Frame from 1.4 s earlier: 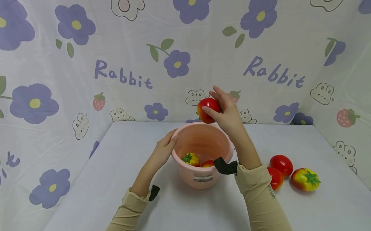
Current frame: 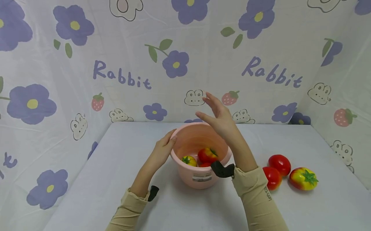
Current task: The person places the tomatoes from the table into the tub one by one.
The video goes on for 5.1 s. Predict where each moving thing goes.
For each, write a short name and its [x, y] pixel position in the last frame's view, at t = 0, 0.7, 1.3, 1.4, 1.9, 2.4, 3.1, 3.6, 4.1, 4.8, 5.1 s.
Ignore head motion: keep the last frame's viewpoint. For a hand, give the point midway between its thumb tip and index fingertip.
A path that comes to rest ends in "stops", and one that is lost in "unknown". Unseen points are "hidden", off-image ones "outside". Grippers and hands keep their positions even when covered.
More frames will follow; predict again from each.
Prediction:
red and yellow tomato: [279, 166] [279, 166] [279, 166] [279, 166] [279, 166] [279, 166] [279, 166] [277, 164] [277, 163] [274, 152] [272, 147]
right hand: [203, 104] [218, 110] unknown

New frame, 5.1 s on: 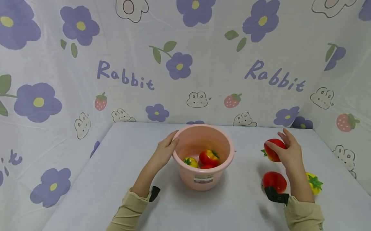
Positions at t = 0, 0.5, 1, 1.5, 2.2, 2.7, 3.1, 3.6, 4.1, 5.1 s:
red and yellow tomato: [275, 150] [271, 140] [262, 131] [252, 122] [234, 115] [218, 114] [206, 118] [201, 157] stops
right hand: [271, 133] [267, 124] unknown

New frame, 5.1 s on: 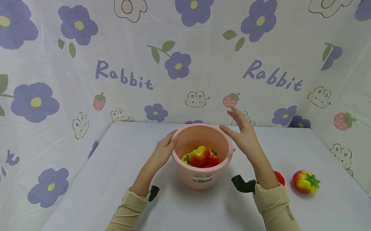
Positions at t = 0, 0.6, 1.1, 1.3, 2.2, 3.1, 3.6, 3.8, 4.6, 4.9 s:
yellow-topped tomato with green leaves: [305, 182] [305, 182] [305, 182] [305, 182] [305, 182] [301, 179] [302, 169] [300, 162] [275, 137] [261, 126]
right hand: [225, 116] [245, 122] [262, 132] [271, 137] [308, 164] [298, 164] [300, 154] [299, 149] [273, 126] [259, 117]

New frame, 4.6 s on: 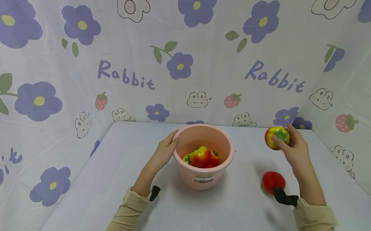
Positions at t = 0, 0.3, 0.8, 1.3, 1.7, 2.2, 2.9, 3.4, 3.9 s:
yellow-topped tomato with green leaves: [277, 138] [262, 127] [238, 116] [218, 112] [207, 113] [186, 150] stops
right hand: [275, 128] [261, 118] [238, 109] [219, 105] [209, 105] [209, 106] [221, 108] [229, 112] [239, 118]

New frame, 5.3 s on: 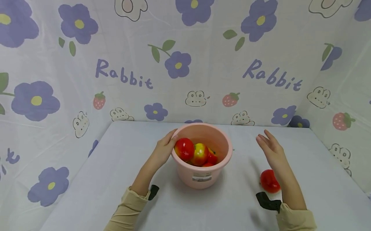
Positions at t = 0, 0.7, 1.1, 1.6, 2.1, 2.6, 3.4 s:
red tomato: [270, 181] [270, 181] [272, 182] [271, 176] [264, 157] [254, 140] [231, 134]

